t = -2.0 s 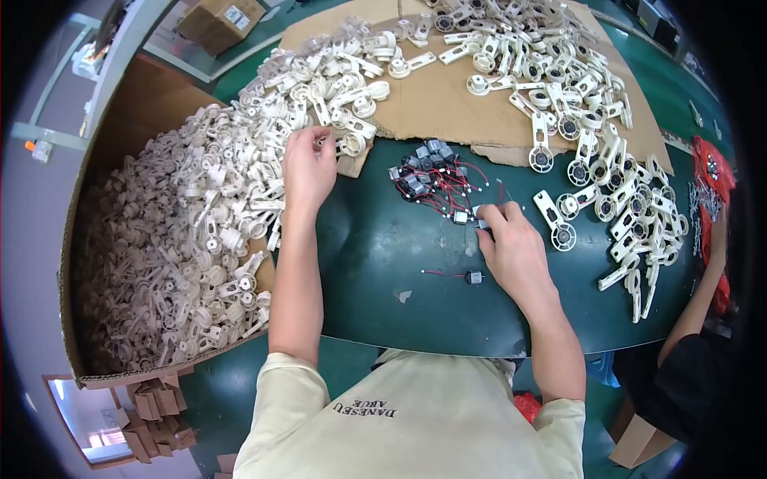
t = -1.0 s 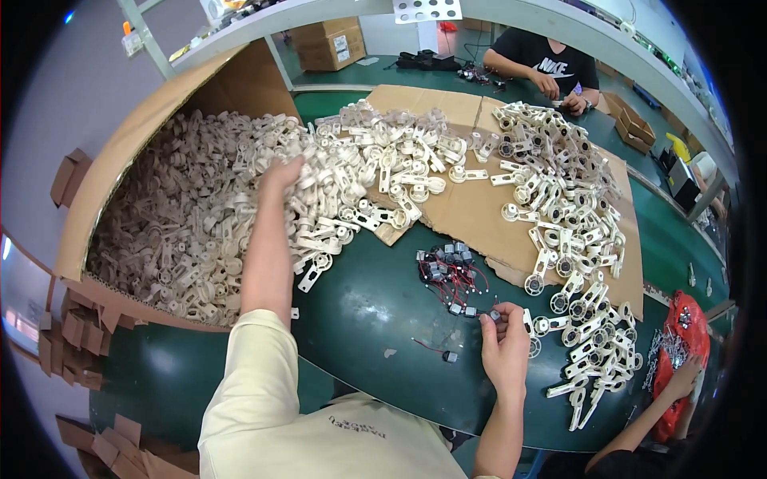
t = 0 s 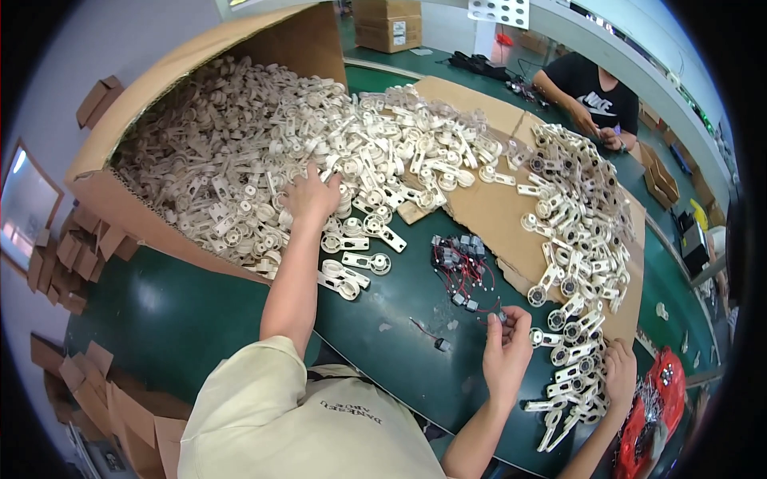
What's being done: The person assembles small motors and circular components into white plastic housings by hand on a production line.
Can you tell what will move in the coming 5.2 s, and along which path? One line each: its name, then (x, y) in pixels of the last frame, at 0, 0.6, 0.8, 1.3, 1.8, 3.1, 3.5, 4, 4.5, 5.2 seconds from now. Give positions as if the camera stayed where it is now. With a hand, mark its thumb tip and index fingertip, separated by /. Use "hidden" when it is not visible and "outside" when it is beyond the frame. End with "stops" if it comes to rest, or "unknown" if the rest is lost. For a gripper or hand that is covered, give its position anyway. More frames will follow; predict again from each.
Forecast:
bunch of white plastic housings: (318, 210) (344, 223) stops
white plastic housing: (342, 278) (346, 279) (355, 286) (457, 242) (444, 259) (447, 264) (450, 267) (453, 270) (459, 282) (458, 284)
small motor with red wires: (503, 317) (489, 314) (503, 311) (500, 294) (466, 304) (456, 303) (460, 301) (460, 307) (464, 298) (472, 302)
left hand: (337, 178)/(311, 166) (356, 306)/(358, 280) (360, 302)/(363, 279) (448, 253)/(459, 234) (444, 269)/(463, 259) (446, 254)/(459, 261) (448, 257)/(459, 265) (452, 270)/(464, 266) (455, 286)/(465, 276) (458, 292)/(468, 282)
right hand: (494, 318)/(504, 313) (481, 316)/(495, 309) (493, 314)/(507, 302) (488, 292)/(502, 278) (452, 308)/(464, 290) (447, 307)/(460, 294) (450, 306)/(462, 292) (459, 305)/(464, 292) (460, 304)/(472, 294) (463, 313)/(472, 298)

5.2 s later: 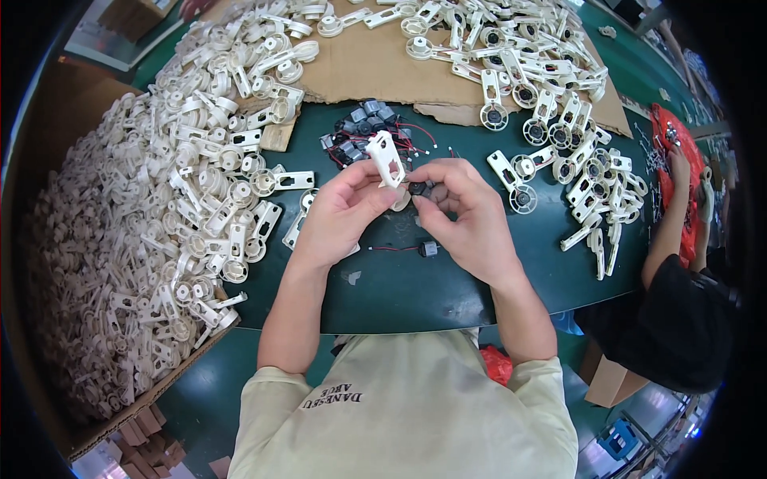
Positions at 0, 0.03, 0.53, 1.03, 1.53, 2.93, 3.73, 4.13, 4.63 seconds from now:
white plastic housing: (388, 168) (388, 168) (378, 164) (373, 163) (383, 162) (394, 178) hidden hidden hidden
small motor with red wires: (418, 188) (418, 187) (405, 188) (389, 186) (397, 188) (406, 202) hidden hidden hidden
white plastic housing: (331, 255) (331, 255) (331, 255) (331, 255) (331, 255) (331, 255) (328, 217) (340, 148) (357, 140)
small motor with red wires: hidden hidden hidden hidden hidden hidden (424, 189) (448, 169) (407, 187)
left hand: (393, 191)/(395, 166) (393, 192)/(396, 165) (386, 188)/(391, 162) (393, 196)/(392, 160) (399, 192)/(400, 164) (418, 214)/(400, 191) (332, 252)/(316, 218) (368, 178)/(363, 150) (334, 149)/(370, 137)
right hand: (418, 207)/(415, 183) (418, 206)/(415, 180) (407, 205)/(413, 178) (422, 190)/(417, 168) (413, 196)/(411, 170) (409, 204)/(411, 181) (421, 194)/(427, 169) (439, 176)/(438, 149) (410, 200)/(401, 172)

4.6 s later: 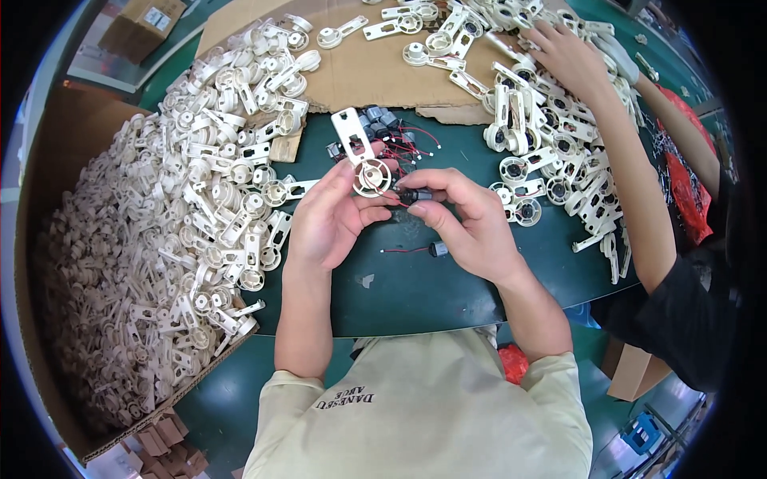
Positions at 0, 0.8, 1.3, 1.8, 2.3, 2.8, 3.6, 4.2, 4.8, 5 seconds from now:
white plastic housing: (362, 153) (395, 161) (391, 166) (403, 158) (395, 163) (405, 155) (419, 164) (416, 157) (482, 89) (503, 68)
small motor with red wires: (413, 196) (417, 183) (420, 189) (415, 185) (405, 190) (413, 184) (425, 192) (424, 184) (500, 95) (522, 70)
white plastic housing: (313, 226) (313, 226) (313, 226) (313, 226) (313, 226) (313, 226) (313, 226) (313, 226) (336, 193) (341, 179)
small motor with red wires: hidden hidden hidden hidden hidden hidden hidden hidden (413, 199) (422, 186)
left hand: (341, 163)/(375, 147) (399, 196)/(396, 167) (407, 204)/(401, 169) (413, 199)/(409, 165) (410, 200)/(405, 170) (409, 194)/(406, 166) (420, 206)/(413, 181) (409, 209)/(398, 182) (351, 212)/(343, 178) (347, 202)/(337, 151)
right hand: (417, 209)/(407, 182) (419, 200)/(421, 172) (421, 202)/(429, 184) (425, 196)/(429, 173) (423, 195)/(423, 180) (423, 184)/(419, 170) (426, 189)/(423, 169) (436, 181)/(439, 159) (411, 210)/(408, 188) (418, 201)/(416, 179)

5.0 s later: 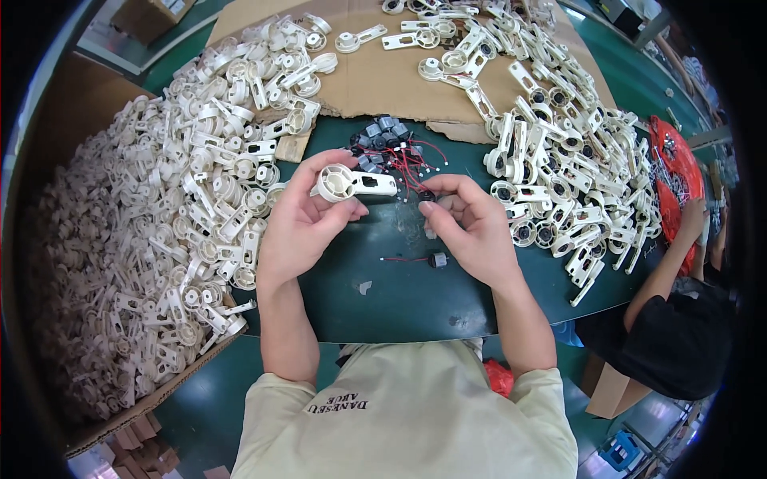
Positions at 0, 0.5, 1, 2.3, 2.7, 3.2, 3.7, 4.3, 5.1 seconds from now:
white plastic housing: (355, 183) (373, 163) (406, 176) (402, 182) (404, 171) (393, 183) (407, 174) (434, 186) (412, 181)
small motor with red wires: (427, 198) (404, 223) (418, 202) (427, 201) (424, 199) (410, 207) (416, 200) (432, 210) (418, 209)
left hand: (353, 207)/(347, 155) (356, 180)/(353, 140) (399, 219)/(396, 174) (416, 221)/(412, 181) (413, 213)/(415, 180) (413, 218)/(415, 178) (413, 204)/(412, 174) (426, 221)/(415, 195) (420, 220)/(406, 196)
right hand: (422, 212)/(422, 190) (403, 232)/(399, 215) (417, 220)/(418, 189) (424, 215)/(428, 190) (425, 214)/(434, 189) (426, 210)/(426, 185) (431, 205)/(429, 186) (435, 197)/(429, 185) (422, 212)/(421, 192)

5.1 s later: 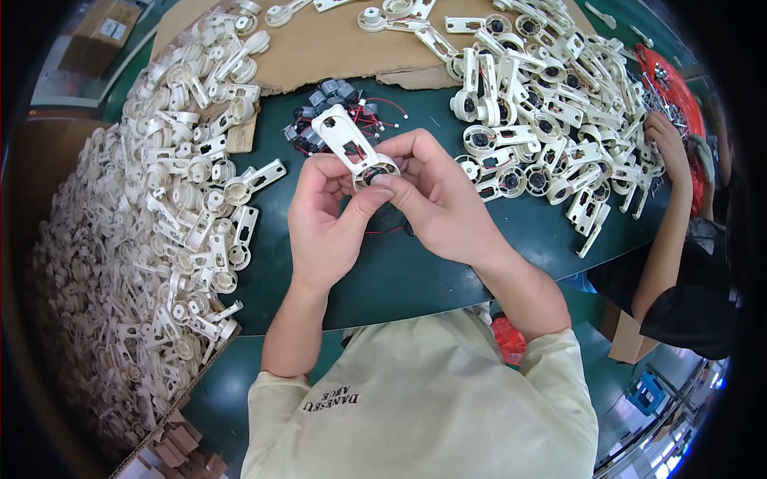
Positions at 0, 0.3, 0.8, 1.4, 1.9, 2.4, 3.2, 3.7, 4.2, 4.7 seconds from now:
white plastic housing: (355, 147) (385, 114) hidden hidden hidden hidden hidden hidden hidden hidden
small motor with red wires: (376, 176) (404, 144) hidden hidden hidden hidden hidden hidden hidden hidden
white plastic housing: (255, 182) (255, 182) (279, 174) (293, 156) (272, 134) (301, 140) (310, 152) (343, 146) (347, 148) (338, 156)
small motor with red wires: hidden hidden hidden hidden (394, 124) (396, 129) (403, 175) (411, 174) (410, 168) (405, 169)
small motor with red wires: hidden hidden hidden (329, 162) (366, 161) stops
left hand: (380, 189)/(360, 165) (348, 182)/(330, 156) (295, 182)/(282, 164) (312, 185)/(280, 172) (287, 155)/(262, 135) (308, 166)/(315, 126) (342, 170)/(340, 143) (330, 165)/(342, 134) (352, 174)/(344, 137) (346, 170)/(341, 141)
right hand: (381, 179)/(376, 156) (419, 139)/(422, 115) (376, 167)/(372, 138) (344, 172)/(344, 144) (394, 124)/(387, 111) (401, 139)/(385, 106) (374, 179)/(379, 169) (379, 176)/(390, 168) (378, 168)/(386, 165) (378, 175)/(378, 162)

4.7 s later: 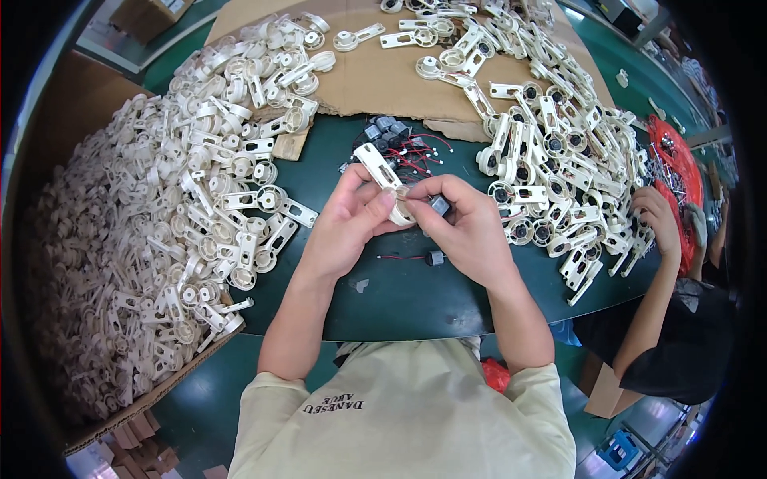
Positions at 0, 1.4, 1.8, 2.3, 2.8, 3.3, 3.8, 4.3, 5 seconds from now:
white plastic housing: (385, 183) (362, 171) (394, 180) (397, 166) (384, 171) (402, 168) (414, 176) (398, 172) hidden
small motor with red wires: (439, 206) (421, 209) (418, 200) (405, 193) (393, 197) (409, 197) (420, 202) (402, 204) hidden
left hand: (390, 197)/(387, 171) (364, 181)/(366, 163) (391, 207)/(389, 177) (395, 195)/(400, 172) (390, 195)/(397, 173) (402, 207)/(403, 177) (410, 213)/(408, 182) (406, 213)/(397, 190) (316, 178)/(306, 167)
right hand: (416, 207)/(417, 196) (419, 223)/(429, 199) (412, 215)/(415, 195) (415, 209)/(420, 192) (413, 205)/(416, 188) (414, 194)/(414, 179) (415, 192)/(421, 182) (406, 206)/(410, 185) (413, 214)/(414, 192)

